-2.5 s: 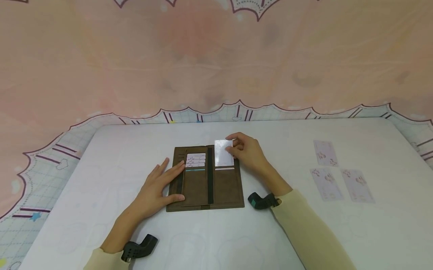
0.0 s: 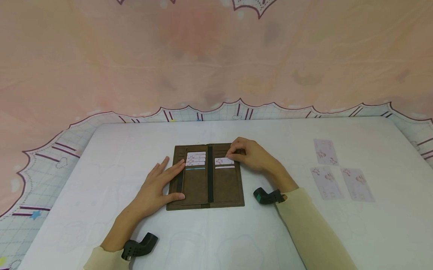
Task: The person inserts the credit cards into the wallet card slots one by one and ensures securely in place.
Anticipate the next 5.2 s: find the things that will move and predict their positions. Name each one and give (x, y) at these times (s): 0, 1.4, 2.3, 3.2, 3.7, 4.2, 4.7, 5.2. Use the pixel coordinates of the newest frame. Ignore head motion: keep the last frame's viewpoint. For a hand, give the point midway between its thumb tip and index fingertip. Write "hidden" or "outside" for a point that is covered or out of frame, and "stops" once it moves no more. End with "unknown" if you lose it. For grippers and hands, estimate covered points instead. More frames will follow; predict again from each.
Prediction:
right hand: (224, 157) (223, 160) (222, 160) (246, 149) (292, 155) (316, 171) (317, 177) (317, 177)

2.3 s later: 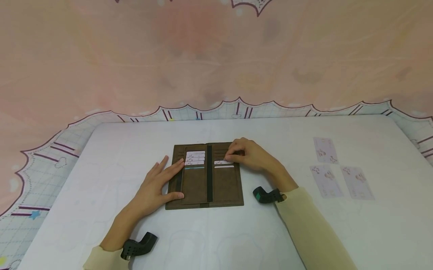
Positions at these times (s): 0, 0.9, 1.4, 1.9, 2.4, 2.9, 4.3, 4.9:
pale pink patterned card: (326, 181) (326, 181) (326, 181) (326, 181) (326, 180) (327, 179) (325, 177) (316, 159)
right hand: (221, 160) (245, 148) (292, 154) (315, 170) (316, 175) (317, 176) (321, 166) (312, 148)

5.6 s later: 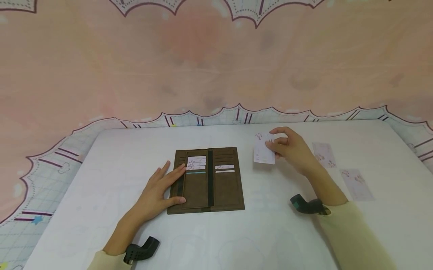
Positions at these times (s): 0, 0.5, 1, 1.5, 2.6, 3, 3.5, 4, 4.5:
pale pink patterned card: (264, 149) (241, 143) (230, 145) (227, 148) (225, 152) stops
right hand: (263, 138) (242, 135) (232, 138) (229, 141) (226, 144) stops

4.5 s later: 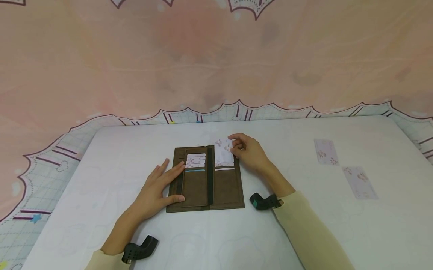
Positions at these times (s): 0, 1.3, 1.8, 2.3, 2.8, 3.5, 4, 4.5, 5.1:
pale pink patterned card: (224, 151) (224, 154) (224, 155) (224, 156) (224, 157) (224, 159) stops
right hand: (226, 145) (223, 148) (223, 149) (224, 149) (224, 150) (224, 151) (223, 153) (223, 154) (224, 157)

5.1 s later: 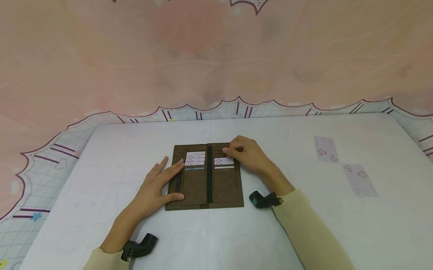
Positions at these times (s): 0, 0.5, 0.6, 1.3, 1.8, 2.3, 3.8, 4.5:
pale pink patterned card: (326, 149) (326, 149) (326, 149) (326, 149) (326, 149) (326, 149) (321, 142) (319, 151)
right hand: (223, 155) (225, 156) (225, 156) (235, 141) (277, 134) (316, 134) (316, 136) (317, 139)

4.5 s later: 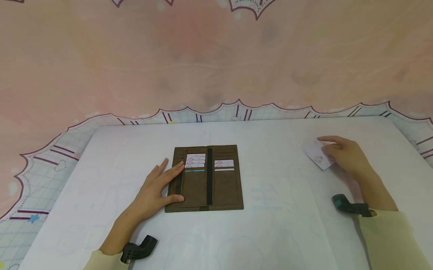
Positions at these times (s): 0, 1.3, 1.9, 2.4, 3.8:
pale pink patterned card: (319, 153) (294, 148) (261, 140) (238, 140) (227, 144)
right hand: (317, 141) (293, 135) (262, 128) (240, 130) (231, 135)

